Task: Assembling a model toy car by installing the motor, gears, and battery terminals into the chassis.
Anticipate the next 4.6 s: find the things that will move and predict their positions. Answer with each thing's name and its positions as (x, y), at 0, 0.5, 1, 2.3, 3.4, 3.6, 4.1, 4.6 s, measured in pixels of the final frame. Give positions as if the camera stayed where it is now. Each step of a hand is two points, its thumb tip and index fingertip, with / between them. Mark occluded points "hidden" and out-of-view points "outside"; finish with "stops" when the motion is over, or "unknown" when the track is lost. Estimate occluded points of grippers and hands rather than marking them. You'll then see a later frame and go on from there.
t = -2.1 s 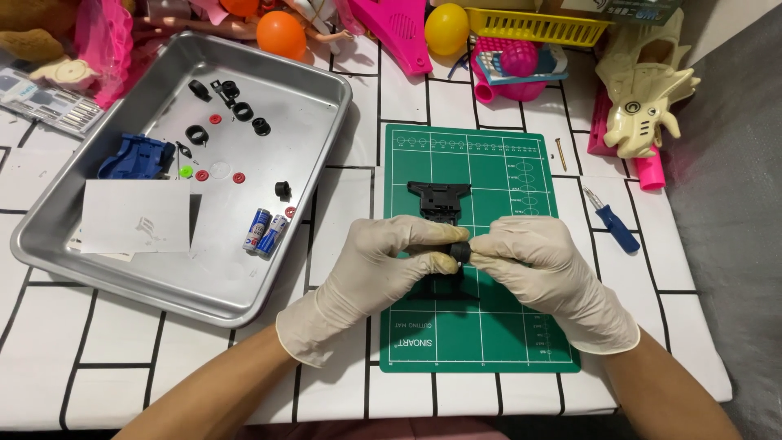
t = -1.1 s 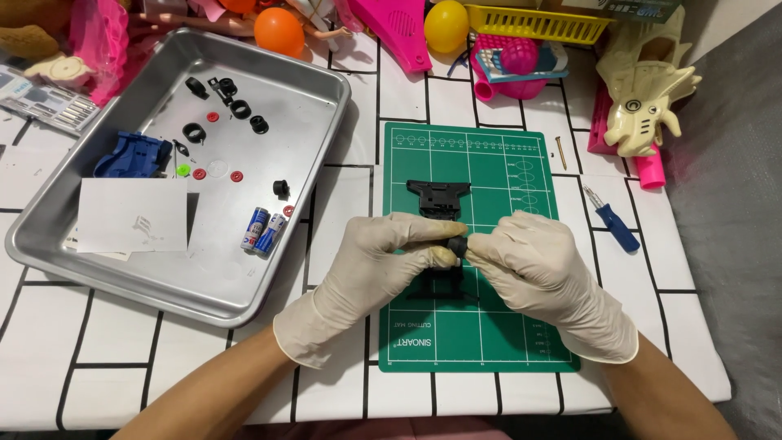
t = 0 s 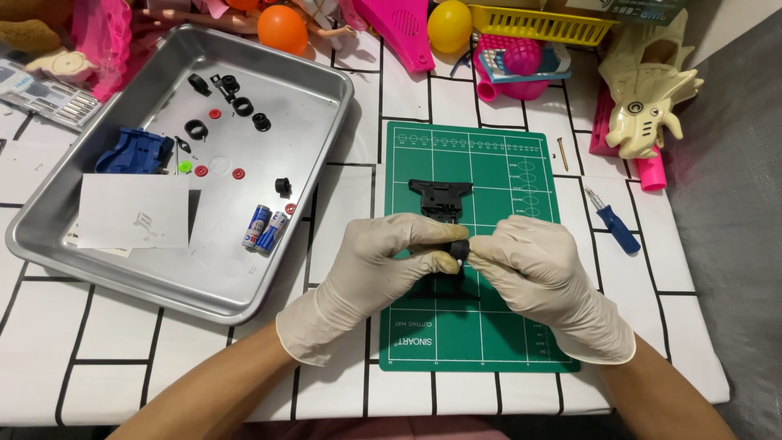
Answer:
left hand: (462, 265)/(459, 230) (461, 265)/(459, 233) (466, 264)/(462, 220) (461, 255)/(466, 226) (465, 263)/(463, 241) (463, 262)/(458, 242) (463, 267)/(457, 249) (464, 270)/(458, 252)
right hand: (467, 248)/(459, 253) (465, 247)/(457, 251) (470, 244)/(464, 248) (470, 243)/(467, 254) (471, 252)/(471, 271) (468, 250)/(468, 269) (466, 256)/(468, 275) (464, 256)/(465, 276)

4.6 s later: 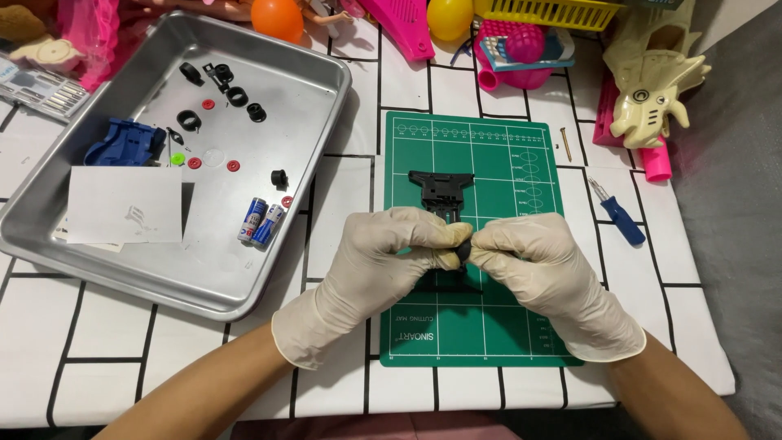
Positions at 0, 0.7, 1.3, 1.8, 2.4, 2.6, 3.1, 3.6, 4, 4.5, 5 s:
black toy wheel: (463, 249) (467, 238) (460, 228) (458, 239) (459, 228) (459, 235) (463, 233) (460, 239) (456, 242) (458, 230) (455, 243)
left hand: (467, 263)/(460, 244) (467, 247)/(464, 224) (464, 240)/(468, 210) (461, 247)/(466, 225) (462, 239)/(460, 212) (464, 247)/(460, 215) (470, 248)/(480, 206) (466, 254)/(472, 223) (461, 259)/(463, 226) (469, 252)/(475, 203) (453, 253)/(457, 224)
right hand: (466, 249)/(468, 268) (472, 234)/(468, 251) (482, 235)/(478, 241) (475, 239)/(469, 242) (473, 238)/(471, 237) (465, 246)/(464, 239) (471, 238)/(468, 240) (470, 244)/(464, 245) (466, 244)/(458, 247) (470, 241)/(468, 239) (463, 246)/(464, 249)

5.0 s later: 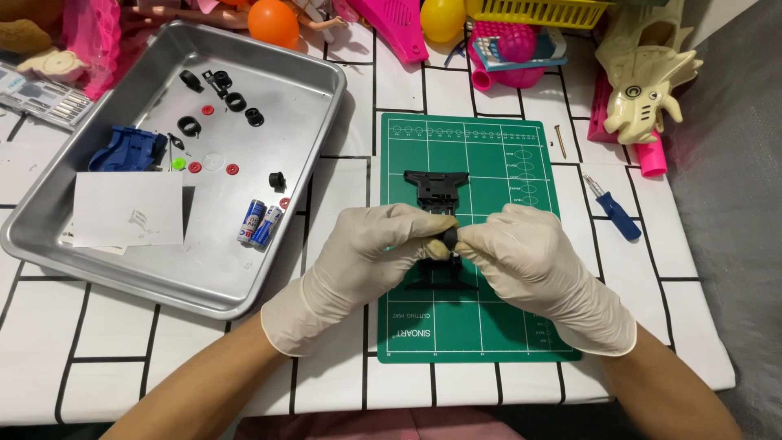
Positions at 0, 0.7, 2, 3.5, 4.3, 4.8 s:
black toy wheel: (448, 238) (448, 233) (449, 231) hidden (449, 235) (428, 205)
left hand: (447, 249)/(449, 220) (457, 248)/(462, 209) (458, 246)/(462, 210) (436, 254)/(468, 229) (448, 250)/(453, 218) (434, 219)/(431, 185)
right hand: (456, 241)/(458, 244) (464, 238)/(469, 244) (469, 226)/(458, 225) (461, 249)/(475, 264) (458, 247)/(463, 238) (461, 233)/(466, 214)

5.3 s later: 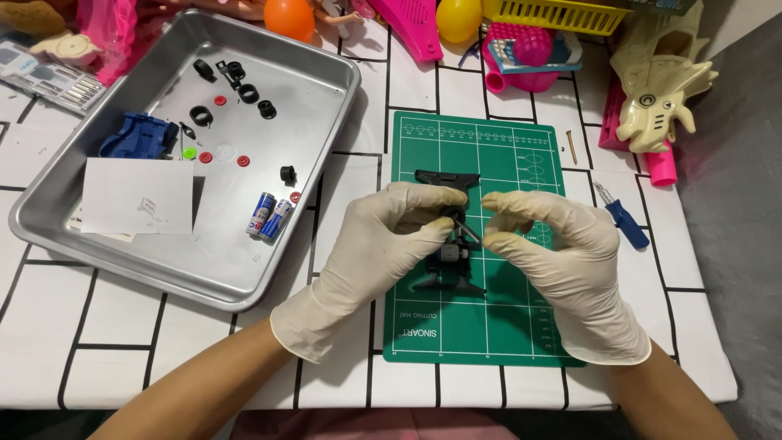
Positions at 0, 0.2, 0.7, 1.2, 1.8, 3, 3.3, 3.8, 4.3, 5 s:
black toy wheel: (452, 218) (449, 213) (490, 216) (517, 203) (527, 199) (534, 264) (526, 268) (522, 267) stops
thin metal axle: (469, 232) (465, 229) (501, 196) (493, 190) (499, 184) (501, 267) (492, 268) (489, 265) (485, 267) (480, 269)
left hand: (452, 227)/(459, 198) (452, 225)/(453, 191) (459, 225)/(454, 174) (186, 139)/(185, 128) (192, 142)/(185, 131) (444, 248)/(457, 262) (441, 248)/(452, 262) (453, 258)/(456, 262) (447, 302)/(464, 251) (446, 295)/(461, 253)
right hand: (482, 237)/(493, 205) (473, 248)/(488, 209) (484, 234)/(491, 200) (505, 216)/(513, 198) (512, 211)/(522, 194) (535, 277)/(519, 265) (524, 280)/(512, 266) (517, 278)/(505, 265) (515, 276)/(503, 265) (514, 280)/(498, 270)

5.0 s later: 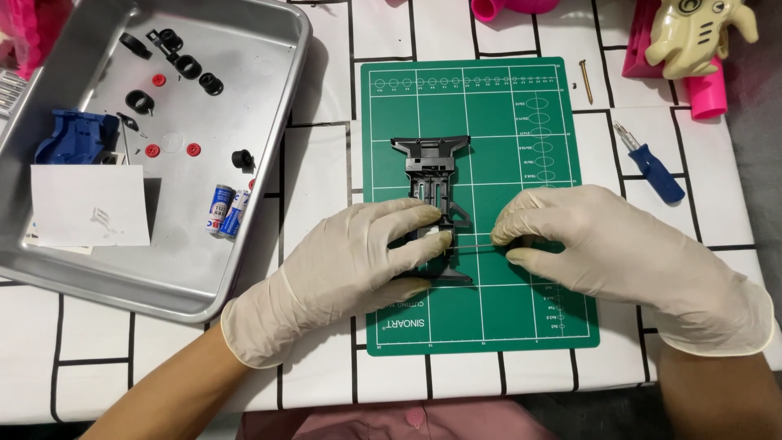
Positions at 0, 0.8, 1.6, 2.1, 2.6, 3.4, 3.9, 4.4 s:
thin metal axle: (473, 246) (471, 242) (465, 236) (464, 238) (463, 238) (464, 239) (457, 239) (456, 239)
right hand: (512, 257)/(494, 246) (502, 254)/(489, 236) (504, 228)/(476, 238) (498, 223)/(474, 236) (483, 229)/(469, 237) (488, 229)/(476, 232) (480, 231)/(465, 232) (481, 230)/(466, 238)

